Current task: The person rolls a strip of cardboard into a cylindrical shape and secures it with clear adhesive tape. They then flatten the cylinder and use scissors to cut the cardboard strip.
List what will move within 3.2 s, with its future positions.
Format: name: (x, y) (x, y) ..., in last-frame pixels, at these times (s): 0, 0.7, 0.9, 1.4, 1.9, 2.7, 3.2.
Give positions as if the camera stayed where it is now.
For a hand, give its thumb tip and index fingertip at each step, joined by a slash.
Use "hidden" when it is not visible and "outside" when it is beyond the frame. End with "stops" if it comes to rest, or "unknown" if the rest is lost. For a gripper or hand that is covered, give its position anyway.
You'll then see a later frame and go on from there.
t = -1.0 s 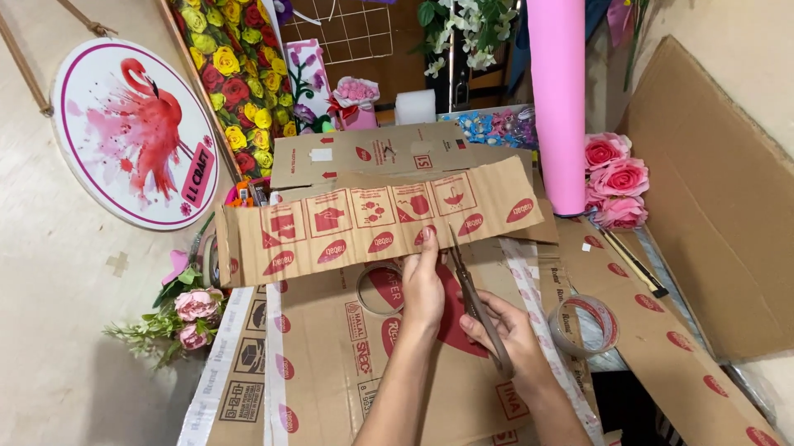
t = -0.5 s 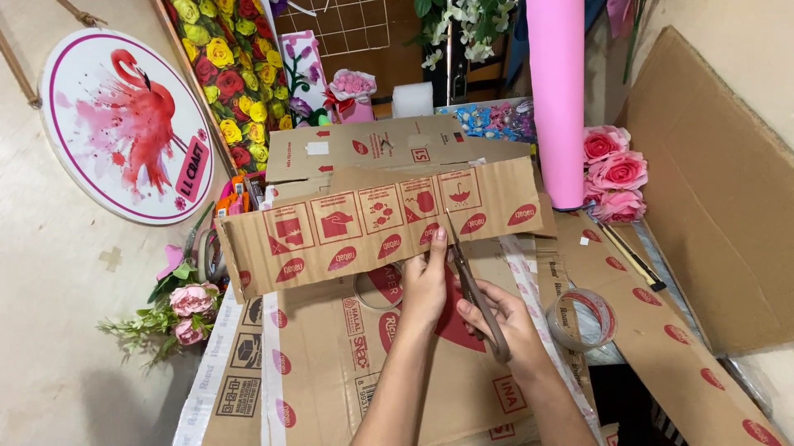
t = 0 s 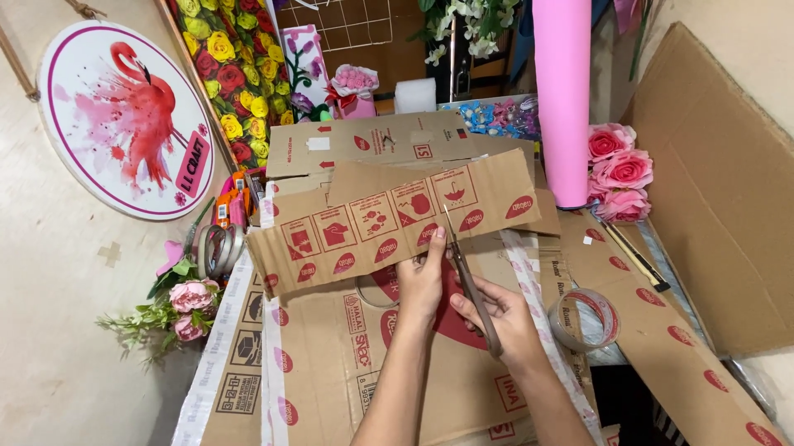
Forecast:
cardboard strip with red printed symbols: (392, 223) (384, 234) (383, 233) (392, 238) (400, 237) (412, 238) (413, 236)
brown-handled scissors: (470, 285) (468, 288) (468, 287) (475, 284) (476, 280) (484, 279) (486, 264)
left hand: (440, 231)/(447, 249) (443, 234)/(448, 250) (431, 232)/(443, 258) (440, 233)/(448, 271) (445, 241)/(450, 262) (458, 253)/(457, 257) (464, 248)/(455, 238)
right hand: (454, 299)/(453, 276) (448, 299)/(455, 276) (451, 302)/(459, 277) (455, 295)/(458, 275) (455, 290)/(460, 279) (459, 284)/(467, 279) (458, 273)/(469, 265)

